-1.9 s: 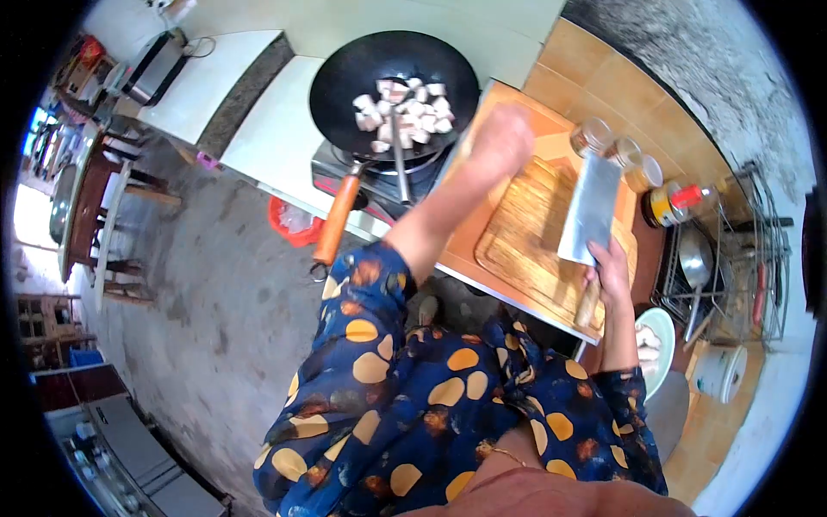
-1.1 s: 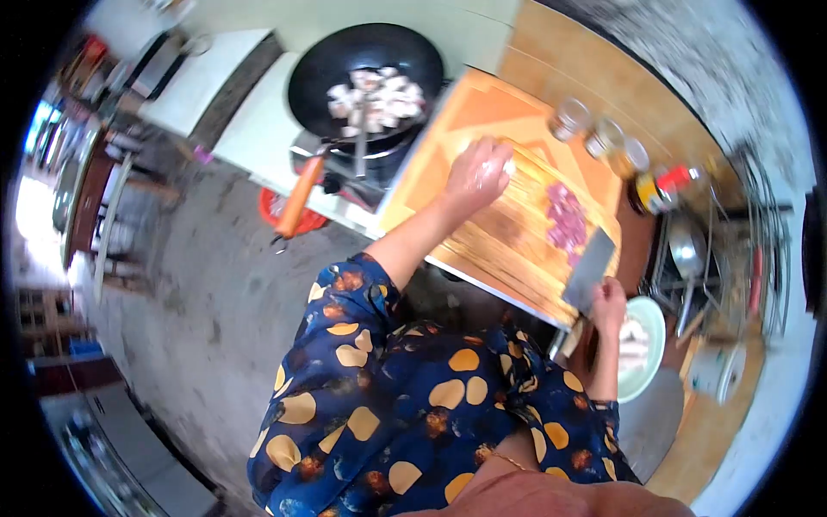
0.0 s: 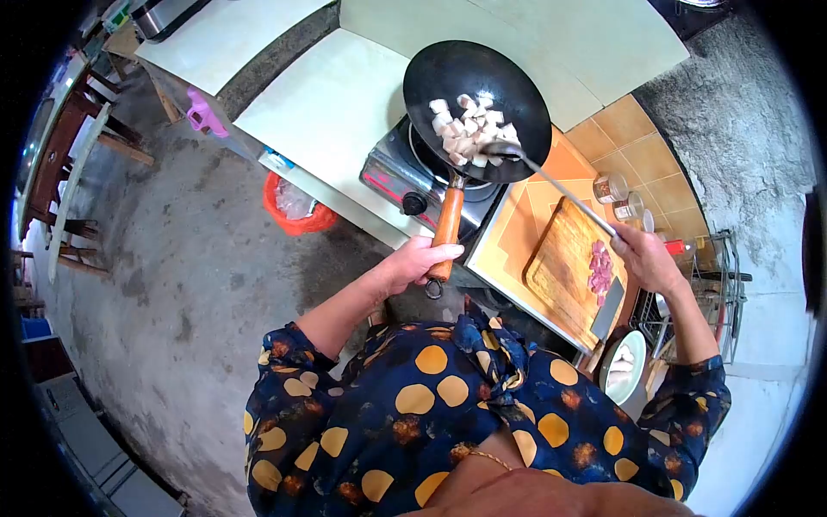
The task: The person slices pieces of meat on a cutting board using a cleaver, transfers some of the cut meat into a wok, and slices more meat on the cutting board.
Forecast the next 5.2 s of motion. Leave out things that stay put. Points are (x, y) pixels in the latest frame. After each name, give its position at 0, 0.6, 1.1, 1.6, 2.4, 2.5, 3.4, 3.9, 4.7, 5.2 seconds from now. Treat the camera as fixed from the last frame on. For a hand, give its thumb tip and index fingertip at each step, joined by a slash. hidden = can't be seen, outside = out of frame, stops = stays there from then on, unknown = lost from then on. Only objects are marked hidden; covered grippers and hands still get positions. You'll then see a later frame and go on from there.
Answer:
long metal ladle: (549, 181) (523, 132) (531, 145) (476, 165) stops
long strip of pork fat: hidden hidden hidden hidden (628, 354) (625, 352) (625, 272) (566, 239) stops
small scrap of pork: hidden hidden hidden hidden hidden hidden hidden (624, 314) (577, 290) (579, 289)
left hand: (460, 246)/(452, 263) (449, 243)/(443, 258) (434, 236)/(426, 252) (389, 231)/(401, 246) (629, 352)/(632, 347) (623, 350)/(623, 345) (637, 268)/(635, 258) (575, 235)/(580, 220) (576, 291)/(577, 286) (578, 290)/(579, 286)
right hand: (613, 242)/(610, 225) (574, 183)/(573, 172) (575, 199)/(575, 184) (545, 271)/(541, 259) (607, 420)/(603, 421) (596, 428)/(593, 429) (621, 346)/(622, 340) (625, 314)/(621, 311) (603, 329)/(602, 325) (612, 323)/(615, 318)

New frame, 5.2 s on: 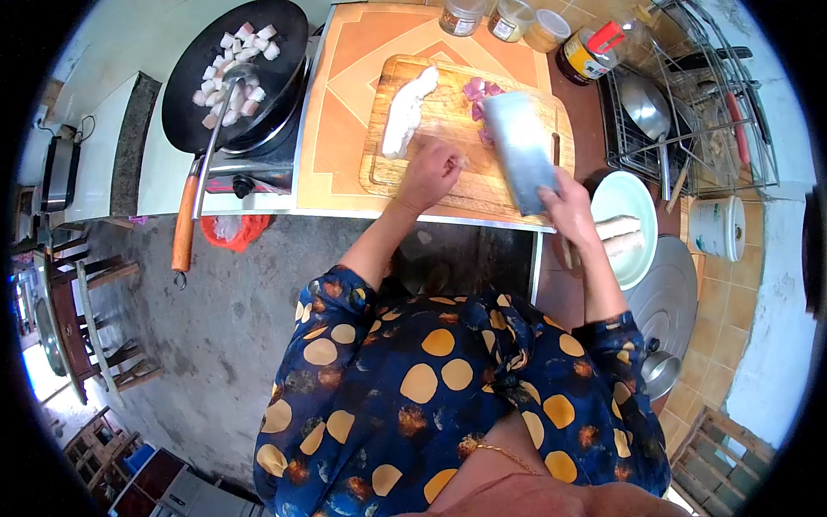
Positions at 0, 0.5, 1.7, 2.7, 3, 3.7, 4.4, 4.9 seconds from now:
cleaver with wooden handle: (522, 155) (495, 177) (569, 206) (451, 82) (462, 105) (448, 87) (429, 92) (443, 106)
long strip of pork fat: (407, 112) (407, 112) (407, 112) (410, 141) (409, 144) (410, 143) (408, 149) (405, 153)
left hand: (460, 164)/(456, 159) (457, 164)/(454, 162) (333, 83)/(331, 69) (430, 110)/(429, 94) (430, 107)/(430, 97) (423, 117)/(422, 99) (423, 124)/(424, 105) (421, 123)/(420, 107)
right hand: (542, 186)/(547, 177) (531, 201)/(533, 191) (571, 238)/(569, 230) (493, 122)/(494, 108) (504, 142)/(508, 129) (491, 129)/(495, 116) (470, 129)/(469, 118) (479, 142)/(487, 132)

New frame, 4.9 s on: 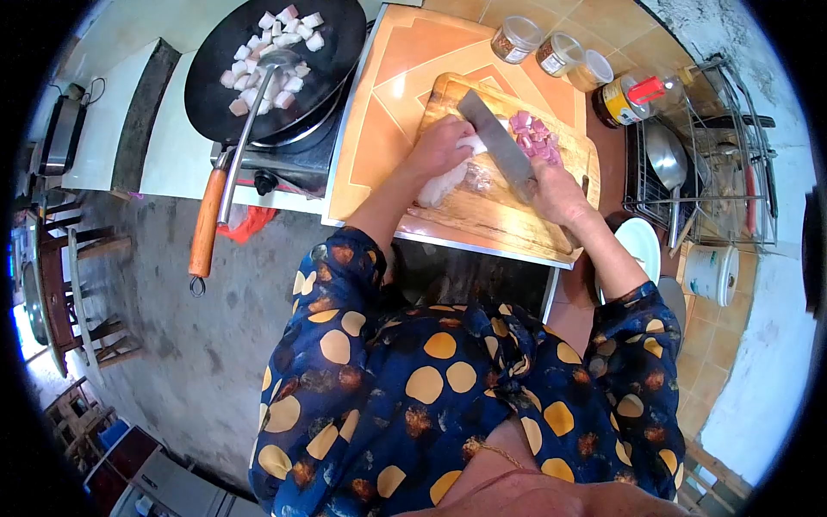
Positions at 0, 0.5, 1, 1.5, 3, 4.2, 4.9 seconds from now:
cleaver with wooden handle: (496, 140) (477, 120) (488, 141) (481, 135) (476, 149) (473, 156) (481, 168)
left hand: (469, 150)/(470, 134) (469, 151)/(470, 134) (464, 153)/(463, 136) (464, 158)/(461, 140) (459, 169)/(456, 150) (462, 188)/(458, 165) (460, 193)/(453, 166)
right hand: (528, 184)/(535, 173) (507, 166)/(513, 159) (518, 182)/(525, 170) (506, 181)/(515, 171) (515, 189)/(523, 180) (511, 192)/(518, 182) (526, 203)/(532, 191)

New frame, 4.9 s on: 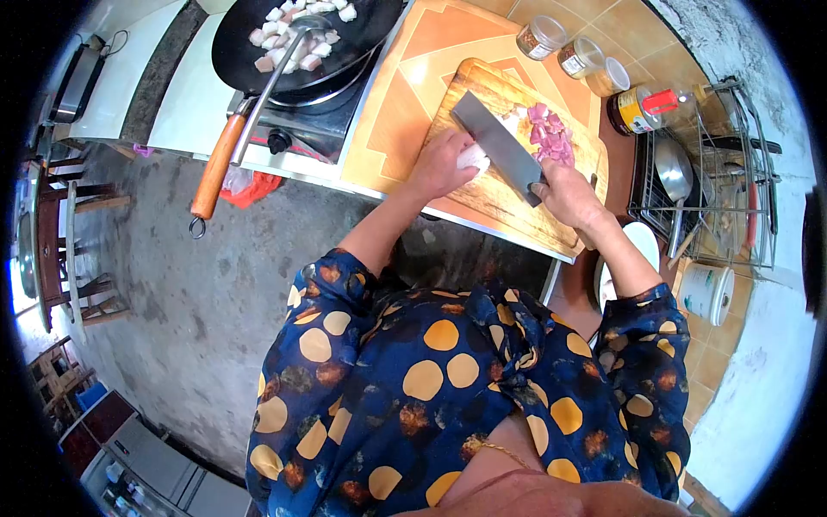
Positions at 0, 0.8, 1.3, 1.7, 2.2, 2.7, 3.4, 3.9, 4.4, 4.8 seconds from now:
cleaver with wooden handle: (499, 147) (473, 129) (498, 157) (483, 147) (500, 141) (497, 148) (489, 147) (493, 154) (462, 127) (483, 147)
left hand: (475, 170)/(470, 144) (477, 172)/(475, 148) (473, 172)/(469, 150) (472, 173)/(469, 153) (479, 163)/(473, 141) (476, 162)/(470, 144) (470, 161)/(463, 143) (470, 168)/(463, 149) (474, 171)/(469, 154) (465, 182)/(461, 159)
right hand: (539, 185)/(546, 175) (505, 171)/(511, 163) (537, 197)/(547, 187) (516, 188)/(522, 177) (526, 182)/(536, 176) (535, 187)/(543, 178) (520, 188)/(527, 182) (534, 192)/(543, 184) (497, 175)/(504, 167) (518, 186)/(526, 180)

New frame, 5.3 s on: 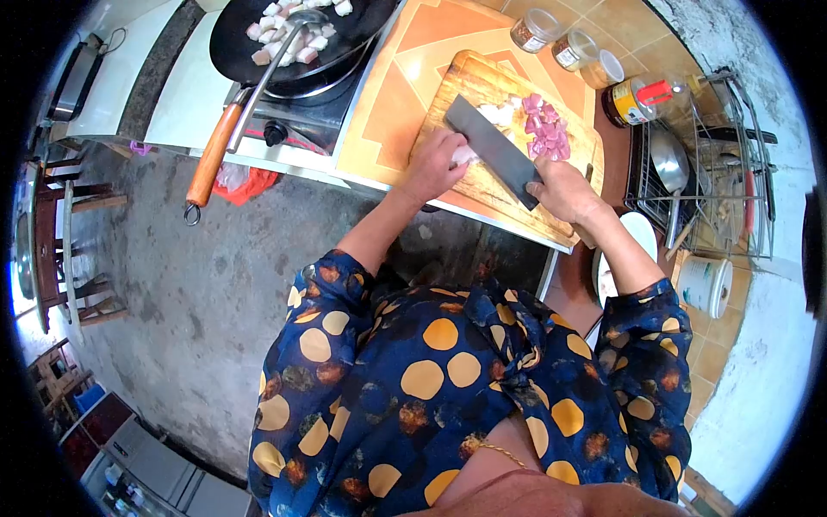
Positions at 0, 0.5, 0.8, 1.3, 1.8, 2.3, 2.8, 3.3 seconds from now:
cleaver with wooden handle: (494, 150) (458, 120) (486, 139) (485, 144) (451, 126) (480, 134) (479, 148) (460, 140)
right hand: (534, 187)/(542, 177) (492, 167)/(501, 160) (518, 178)/(525, 172) (525, 181)/(534, 172) (491, 169)/(499, 160) (513, 177)/(523, 168) (521, 184)/(528, 172) (501, 178)/(508, 166)

